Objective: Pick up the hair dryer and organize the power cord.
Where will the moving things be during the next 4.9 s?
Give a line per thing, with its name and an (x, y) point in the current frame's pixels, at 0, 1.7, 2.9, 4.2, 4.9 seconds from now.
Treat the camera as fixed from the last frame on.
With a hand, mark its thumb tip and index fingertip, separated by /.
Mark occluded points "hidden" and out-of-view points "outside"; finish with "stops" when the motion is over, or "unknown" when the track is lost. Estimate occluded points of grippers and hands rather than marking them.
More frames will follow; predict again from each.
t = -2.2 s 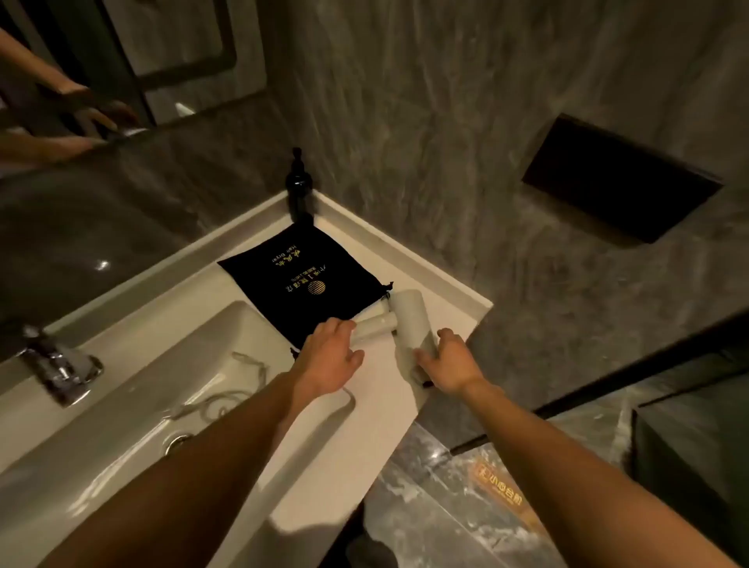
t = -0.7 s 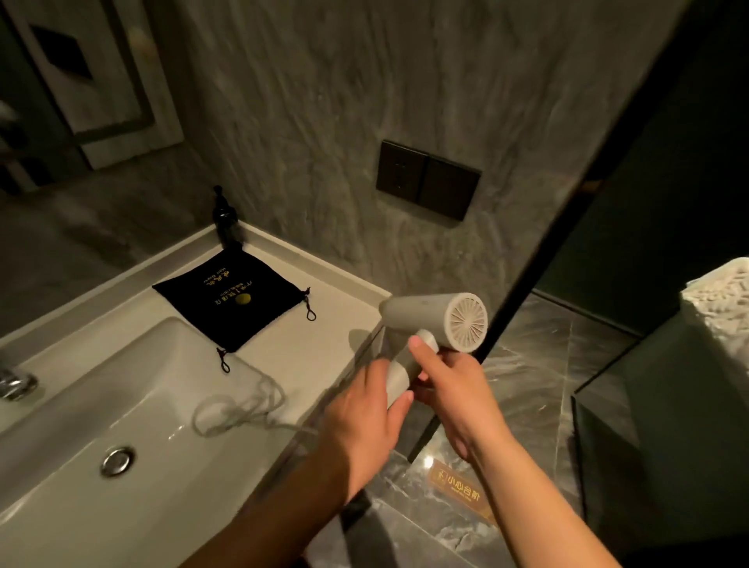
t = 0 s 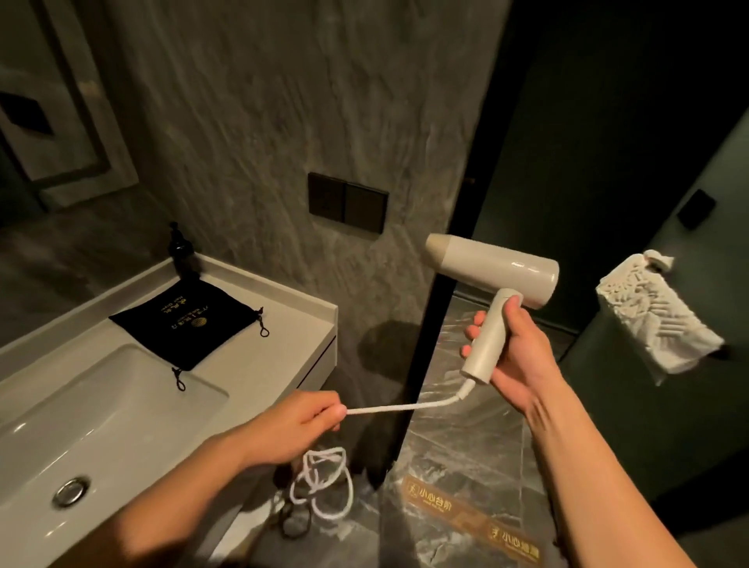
white hair dryer with cord: (501, 285) (434, 320) (431, 331) (439, 330) (401, 402)
left hand: (346, 410)/(335, 430) (387, 400)/(363, 411) (429, 361)/(411, 383) (430, 395)/(407, 422) (423, 361)/(409, 362)
right hand: (505, 297)/(486, 298) (469, 351)/(466, 373) (473, 390)/(465, 385) (471, 374)/(455, 385) (440, 404)/(457, 433)

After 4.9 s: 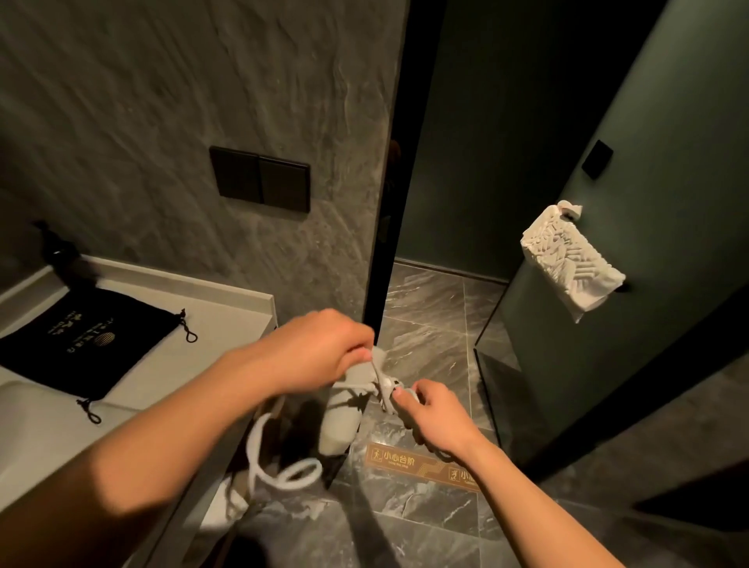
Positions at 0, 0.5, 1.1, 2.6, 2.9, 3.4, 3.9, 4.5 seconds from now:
white hair dryer with cord: (355, 392) (344, 425) (411, 343) (394, 307) (411, 307) (384, 353) (349, 392) (425, 326)
left hand: (372, 353)/(358, 356) (390, 367)/(342, 362) (380, 439)/(374, 447) (445, 360)/(462, 357) (432, 363)/(434, 381) (403, 321)/(383, 325) (406, 344)/(377, 344) (395, 389)/(390, 411)
right hand: (395, 387)/(414, 412) (393, 434)/(383, 435) (432, 370)/(435, 393) (440, 324)/(446, 360) (443, 331)/(454, 355) (434, 369)/(433, 373) (428, 393)/(412, 403) (457, 352)/(465, 378)

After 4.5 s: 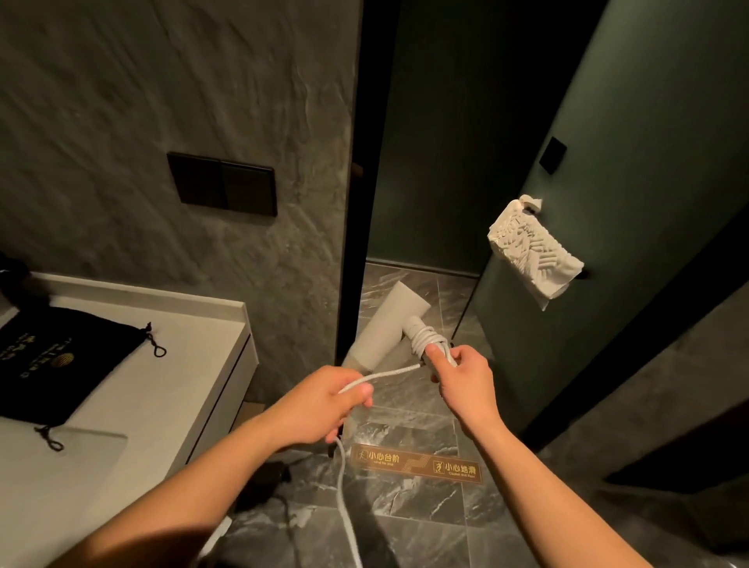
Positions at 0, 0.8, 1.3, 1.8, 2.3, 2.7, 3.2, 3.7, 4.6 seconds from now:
white hair dryer with cord: (398, 322) (345, 393) (395, 311) (330, 410) (373, 323) (363, 379) (338, 395) (350, 349) (321, 363)
left hand: (371, 386)/(368, 408) (360, 342)/(360, 340) (359, 393)/(368, 410) (356, 361)/(331, 335) (361, 386)/(355, 413) (360, 379)/(344, 378) (357, 388)/(344, 385) (370, 414)/(380, 415) (374, 390)/(367, 388)
right hand: (430, 345)/(439, 370) (412, 394)/(410, 393) (435, 345)/(433, 359) (380, 408)/(398, 410) (424, 353)/(414, 363) (395, 393)/(414, 403) (400, 399)/(395, 406) (384, 385)/(392, 392) (388, 367)/(366, 398)

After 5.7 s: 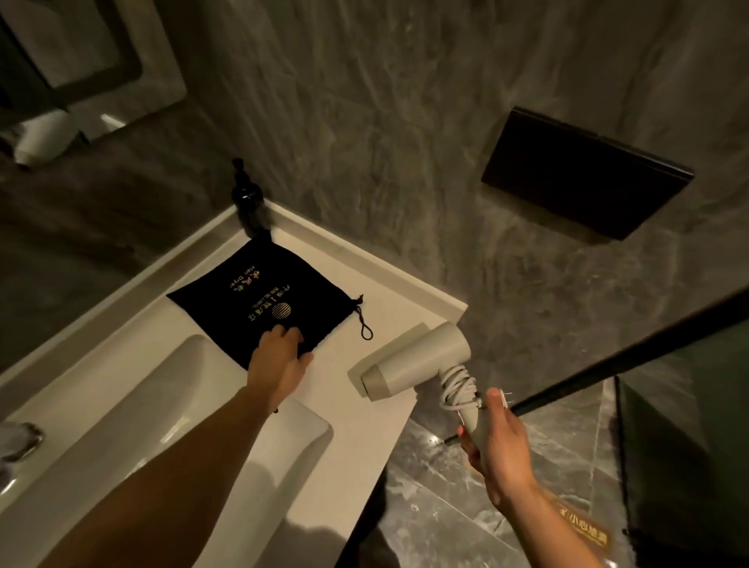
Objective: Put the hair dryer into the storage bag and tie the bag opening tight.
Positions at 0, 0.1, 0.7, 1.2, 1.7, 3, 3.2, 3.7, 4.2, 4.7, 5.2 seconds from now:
white hair dryer with cord: (434, 364) (434, 363) (458, 378) (425, 385) (408, 387) hidden hidden (375, 386) hidden hidden hidden
black drawstring storage bag: (263, 301) (265, 301) (338, 359) (332, 364) (331, 365) (349, 352) (347, 354) (356, 348) (366, 332) (366, 328) (361, 327)
left hand: (311, 355)/(296, 344) (307, 353)/(298, 349) (379, 387)/(388, 385) (380, 395)/(378, 388) (387, 366)/(389, 365) (344, 446)/(304, 425) (337, 448)/(321, 446) (315, 393)/(314, 394) (287, 286)/(289, 313) (277, 275)/(271, 308) (188, 263)/(186, 274)
right hand: (492, 388)/(461, 404) (493, 388)/(462, 407) (511, 412)/(479, 424) (466, 407)/(438, 424) (451, 408)/(425, 426) (429, 399)/(433, 382) (421, 390)/(417, 367) (433, 346)/(437, 359) (451, 297)/(439, 303) (462, 273)/(478, 292) (528, 271)/(541, 284)

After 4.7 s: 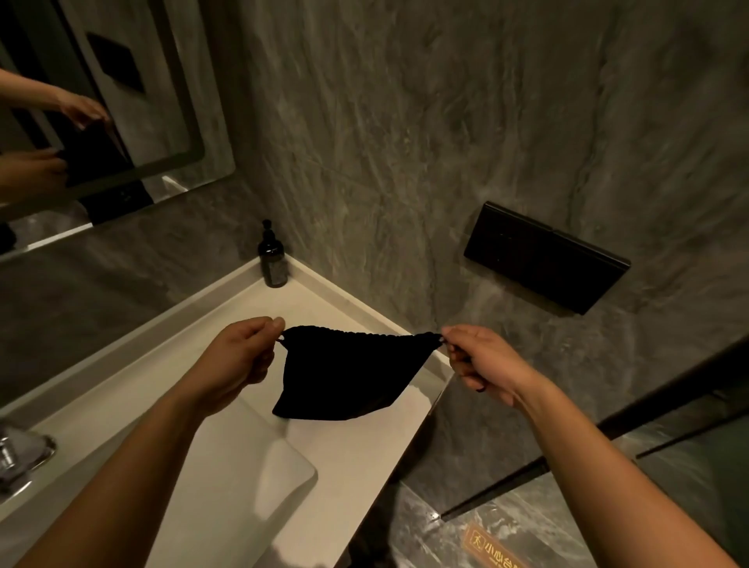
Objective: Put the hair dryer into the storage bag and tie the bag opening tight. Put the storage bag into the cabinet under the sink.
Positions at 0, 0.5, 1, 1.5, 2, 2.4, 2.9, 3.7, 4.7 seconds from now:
black drawstring storage bag: (349, 370) (349, 371) (355, 399) (355, 434) (349, 441) (367, 453) (478, 513) (419, 510) (371, 474)
left hand: (283, 319)/(273, 347) (212, 304)/(210, 313) (360, 403)/(341, 353) (375, 469)/(343, 467) (336, 494)/(339, 469) (318, 487)/(317, 465) (376, 517)/(354, 474) (394, 522)/(367, 486) (371, 521)/(373, 500)
right hand: (444, 331)/(455, 350) (507, 335)/(516, 348) (456, 317)/(460, 328) (403, 435)/(387, 457) (364, 477)/(374, 473) (395, 489)/(388, 488) (514, 556)/(503, 547) (429, 531)/(430, 536) (378, 491)/(389, 475)

